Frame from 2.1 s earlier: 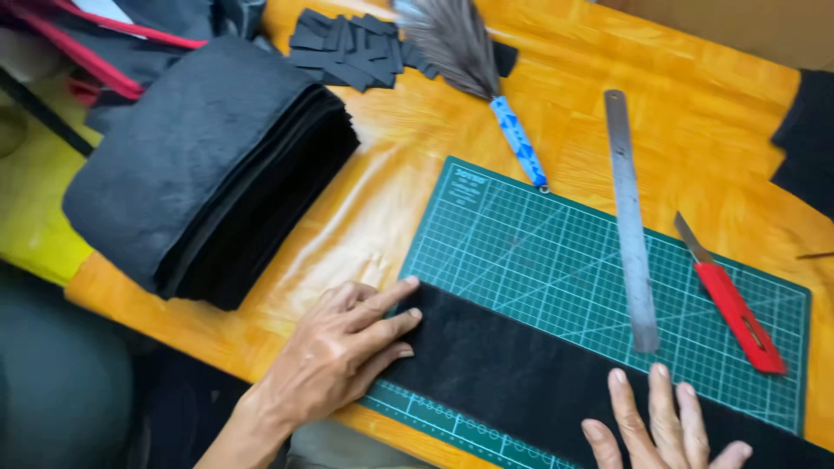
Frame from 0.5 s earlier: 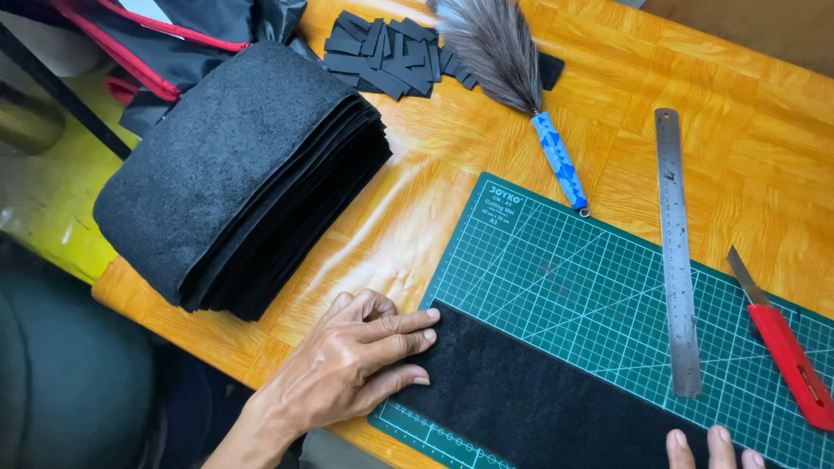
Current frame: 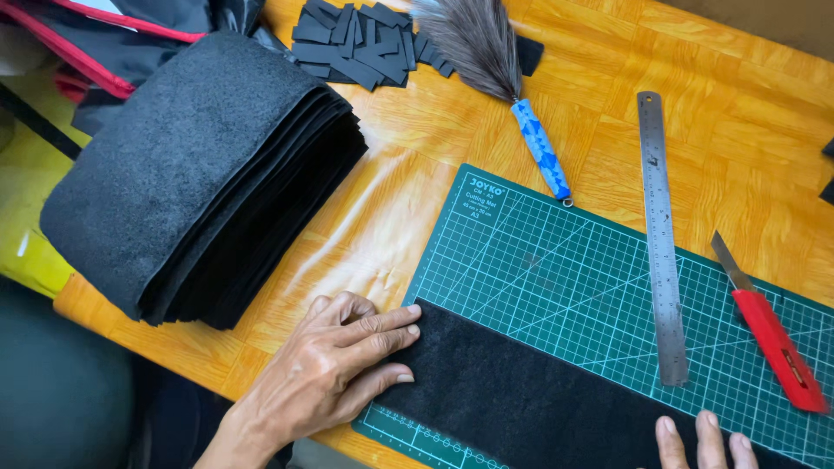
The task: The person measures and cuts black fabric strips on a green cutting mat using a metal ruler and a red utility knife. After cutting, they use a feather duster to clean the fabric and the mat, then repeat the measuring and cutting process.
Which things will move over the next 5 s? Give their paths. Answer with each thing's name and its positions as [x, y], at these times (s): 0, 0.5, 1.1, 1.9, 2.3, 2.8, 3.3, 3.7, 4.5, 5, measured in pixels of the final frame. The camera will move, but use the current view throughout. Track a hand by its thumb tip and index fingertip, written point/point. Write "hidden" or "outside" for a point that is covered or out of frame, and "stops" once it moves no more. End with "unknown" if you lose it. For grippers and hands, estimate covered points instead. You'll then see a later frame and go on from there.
long black fabric strip: [619, 430] [624, 435] [629, 447] [599, 431] [611, 448] [611, 436] [637, 457] [632, 457] [619, 458] outside
left hand: [412, 377]/[417, 333] [413, 376]/[417, 335] [408, 377]/[414, 331] [390, 367]/[402, 347] [391, 385]/[402, 340] [394, 379]/[414, 338] [414, 385]/[423, 336] [408, 382]/[421, 336] [415, 393]/[424, 345] [413, 396]/[427, 345]

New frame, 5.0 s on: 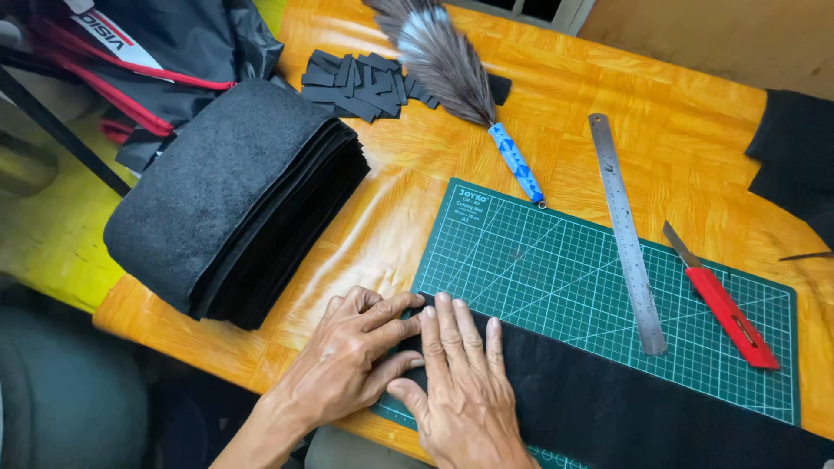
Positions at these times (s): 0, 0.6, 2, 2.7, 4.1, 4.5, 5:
metal ruler: [625, 234] [625, 234] [625, 234] [625, 234] [634, 229] [620, 218] [634, 343]
left hand: [422, 360]/[431, 318] [418, 360]/[427, 321] [384, 331]/[413, 321] [415, 367]/[425, 319] [631, 436]/[650, 404] [622, 438]/[640, 409] [621, 436]/[631, 409]
right hand: [388, 387]/[426, 311] [518, 398]/[554, 335] [616, 408]/[649, 376] [615, 420]/[632, 392] [672, 348]/[692, 345] [655, 318]/[679, 318] [664, 463]/[674, 404]

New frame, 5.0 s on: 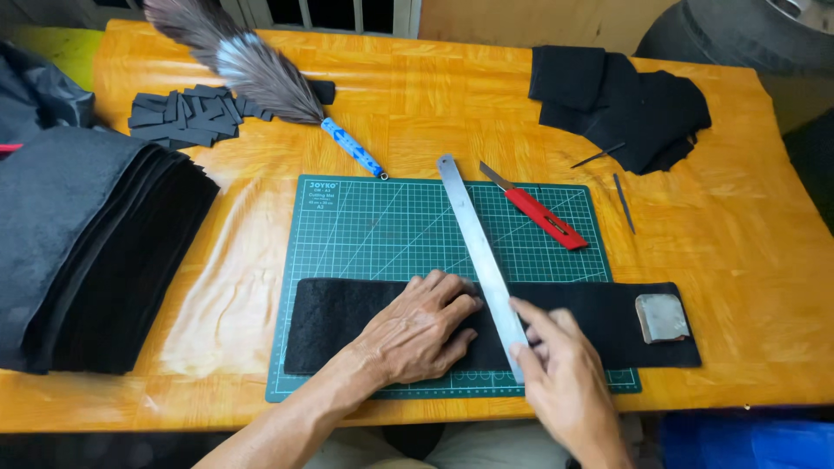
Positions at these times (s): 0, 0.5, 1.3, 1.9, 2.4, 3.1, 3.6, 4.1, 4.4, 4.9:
metal ruler: [486, 267] [471, 319] stops
left hand: [472, 334]/[473, 309] [485, 330]/[482, 293] [489, 331]/[490, 288] stops
right hand: [516, 345]/[512, 297] [483, 372]/[496, 327] [468, 397]/[484, 335] stops

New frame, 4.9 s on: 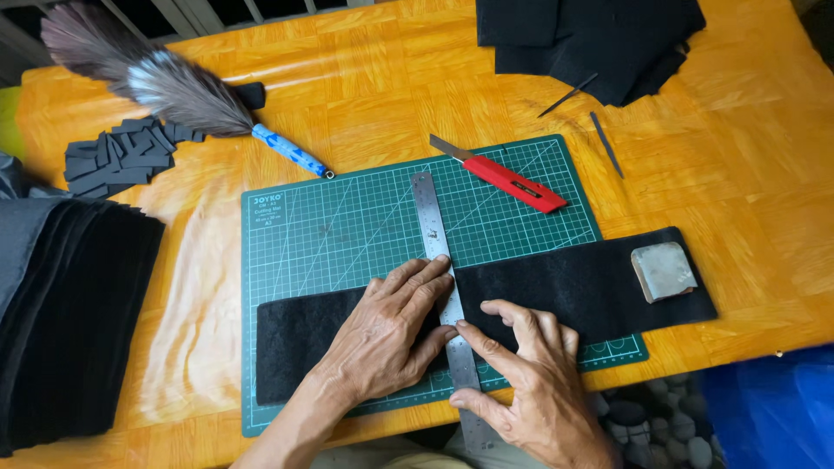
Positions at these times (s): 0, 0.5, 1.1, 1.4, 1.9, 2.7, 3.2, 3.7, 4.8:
right hand: [449, 401]/[458, 329] [453, 446]/[462, 319] [450, 450]/[462, 319] [453, 448]/[463, 321] [451, 448]/[463, 322] [452, 445]/[464, 322] [453, 447]/[465, 326] [459, 449]/[464, 323] [452, 447]/[465, 325]

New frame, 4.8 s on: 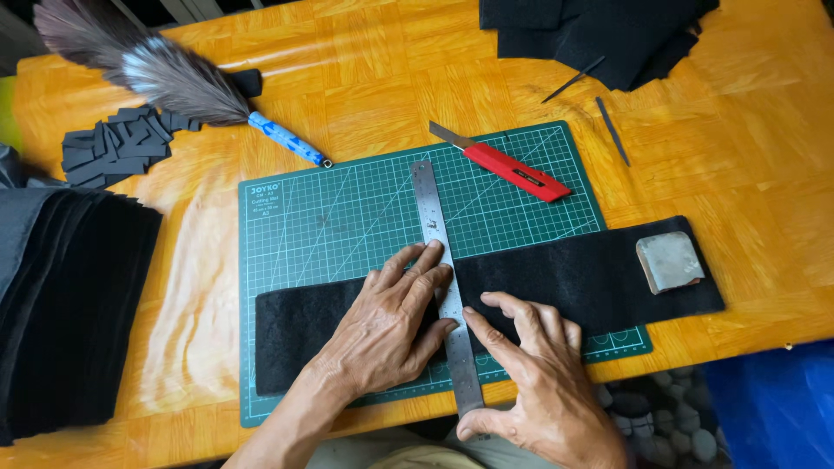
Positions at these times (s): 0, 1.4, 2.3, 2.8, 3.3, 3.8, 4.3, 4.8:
left hand: [450, 323]/[446, 272] [465, 378]/[442, 269] [462, 389]/[437, 262] [465, 386]/[441, 267] [463, 383]/[443, 288] [464, 384]/[445, 289] [466, 385]/[443, 295] [467, 368]/[447, 267]
right hand: [450, 437]/[463, 315] [457, 431]/[462, 309] [457, 431]/[463, 312] [453, 431]/[463, 311] [457, 433]/[452, 324] stops

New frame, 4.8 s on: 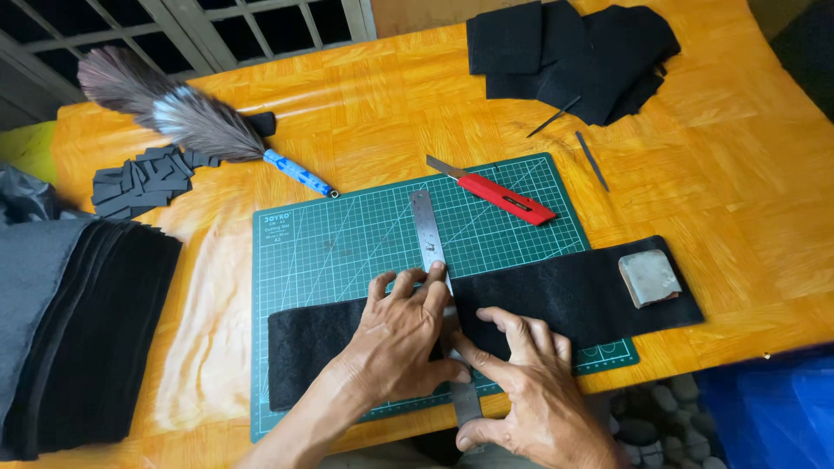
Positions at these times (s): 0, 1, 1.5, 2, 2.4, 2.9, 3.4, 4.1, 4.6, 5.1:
red utility knife: [494, 193] [494, 193] [494, 193] [494, 193] [494, 193] [494, 193] [494, 193] [494, 193] [487, 191] [506, 299]
left hand: [464, 382]/[443, 286] [458, 383]/[443, 312] [461, 387]/[439, 321] [458, 388]/[443, 322] [460, 387]/[441, 325] [460, 387]/[442, 309] [454, 385]/[440, 314] stops
right hand: [454, 445]/[446, 340] [458, 449]/[449, 346] [454, 446]/[449, 345] [458, 447]/[449, 344] [483, 278]/[486, 235] [476, 339]/[468, 278] [455, 411]/[444, 335] [461, 429]/[453, 331] [490, 201]/[479, 166] [514, 334]/[513, 271]

